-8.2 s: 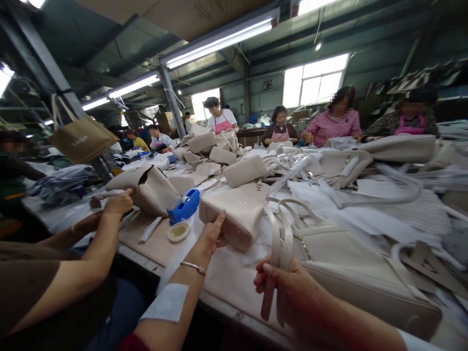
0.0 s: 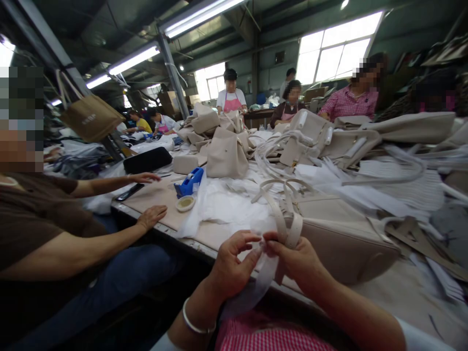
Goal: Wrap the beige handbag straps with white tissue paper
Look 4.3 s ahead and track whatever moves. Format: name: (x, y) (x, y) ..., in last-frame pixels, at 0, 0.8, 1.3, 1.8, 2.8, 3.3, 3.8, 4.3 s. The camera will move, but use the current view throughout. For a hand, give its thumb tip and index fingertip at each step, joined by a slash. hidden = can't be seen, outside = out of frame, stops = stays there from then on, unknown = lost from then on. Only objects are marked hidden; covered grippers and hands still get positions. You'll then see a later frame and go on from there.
beige handbag with long straps: (340, 237) (339, 234) (337, 239) (334, 235) (336, 233) (335, 234) (322, 247) (333, 230)
white tissue paper sleeve: (257, 278) (258, 266) (260, 267) (261, 272) (254, 262) (259, 262) (253, 267) (255, 267)
left hand: (256, 248)/(259, 240) (186, 200)/(186, 201) (233, 250)/(238, 247) (255, 243)/(261, 237) (261, 246)/(262, 250) (264, 245)/(266, 247) (263, 250)/(261, 253) (264, 253)/(260, 261)
right hand: (266, 243)/(265, 240) (268, 238)/(269, 237) (265, 237)/(264, 235) (264, 244)/(259, 237) (276, 236)/(273, 240) (282, 232)/(278, 245) (321, 205)/(301, 208) (292, 226)/(281, 235)

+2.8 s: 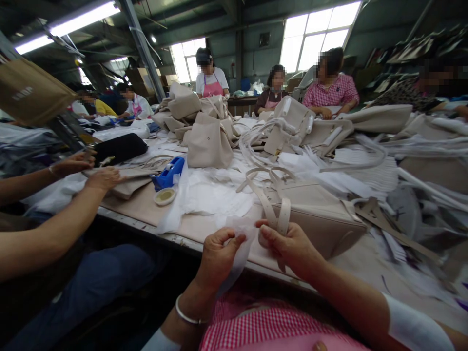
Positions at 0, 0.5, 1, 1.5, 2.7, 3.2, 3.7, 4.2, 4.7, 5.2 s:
beige handbag with long straps: (313, 216) (314, 217) (305, 231) (320, 212) (297, 228) (294, 230) (311, 221) (312, 220) stops
white tissue paper sleeve: (238, 253) (243, 253) (238, 258) (240, 258) (231, 259) (233, 259) (239, 266) (244, 265) (248, 242) (248, 243)
left hand: (245, 237)/(246, 240) (248, 235)/(250, 237) (247, 240)/(246, 243) (248, 243)/(245, 251) (238, 243)/(237, 247) (240, 246)/(239, 250) (249, 244)/(253, 247) (251, 245)/(254, 246) (242, 240)/(246, 231) (244, 239)/(248, 228)
right hand: (260, 225)/(257, 230) (267, 221)/(262, 234) (307, 191)/(285, 196) (277, 215)/(265, 224) (281, 214)/(278, 213) (280, 202)/(281, 202) (250, 234)/(250, 235) (250, 236)/(253, 243) (259, 224)/(264, 231) (256, 232)/(260, 238)

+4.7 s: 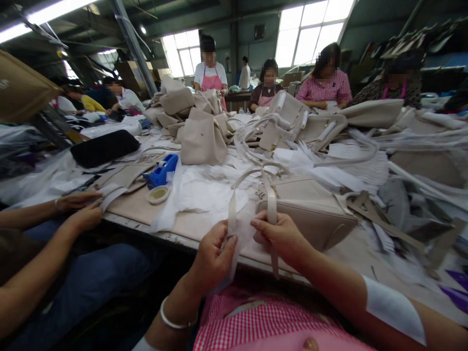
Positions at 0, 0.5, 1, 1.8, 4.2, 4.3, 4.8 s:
beige handbag with long straps: (307, 213) (306, 213) (291, 223) (307, 217) (311, 224) stops
white tissue paper sleeve: (240, 239) (239, 240) (234, 251) (242, 247) (281, 223) (282, 223) (269, 235)
left hand: (234, 237)/(239, 228) (236, 236)/(240, 224) (241, 238)/(240, 242) (246, 239)/(246, 252) (287, 210)/(284, 215) (287, 206)/(284, 213) (287, 189)/(286, 197)
right hand: (250, 221)/(256, 227) (247, 229)/(252, 235) (291, 188)/(280, 199) (255, 220)/(243, 219) (290, 169)/(288, 172) (289, 169)/(286, 172) (291, 165)/(286, 169)

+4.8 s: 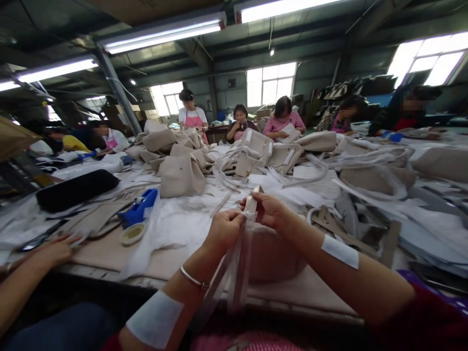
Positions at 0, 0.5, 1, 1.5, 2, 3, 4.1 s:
beige handbag with long straps: (274, 249) (276, 249) (278, 249) (275, 272) (274, 276) (270, 281) (266, 277)
white tissue paper sleeve: (235, 263) (243, 257) (240, 264) (238, 263) (235, 260) (232, 272) (232, 245)
left hand: (245, 216)/(247, 223) (247, 221)/(252, 222) (249, 225)/(252, 232) (253, 225)/(247, 231) (242, 257)/(244, 268) (246, 227)/(249, 240) (242, 252)/(243, 262)

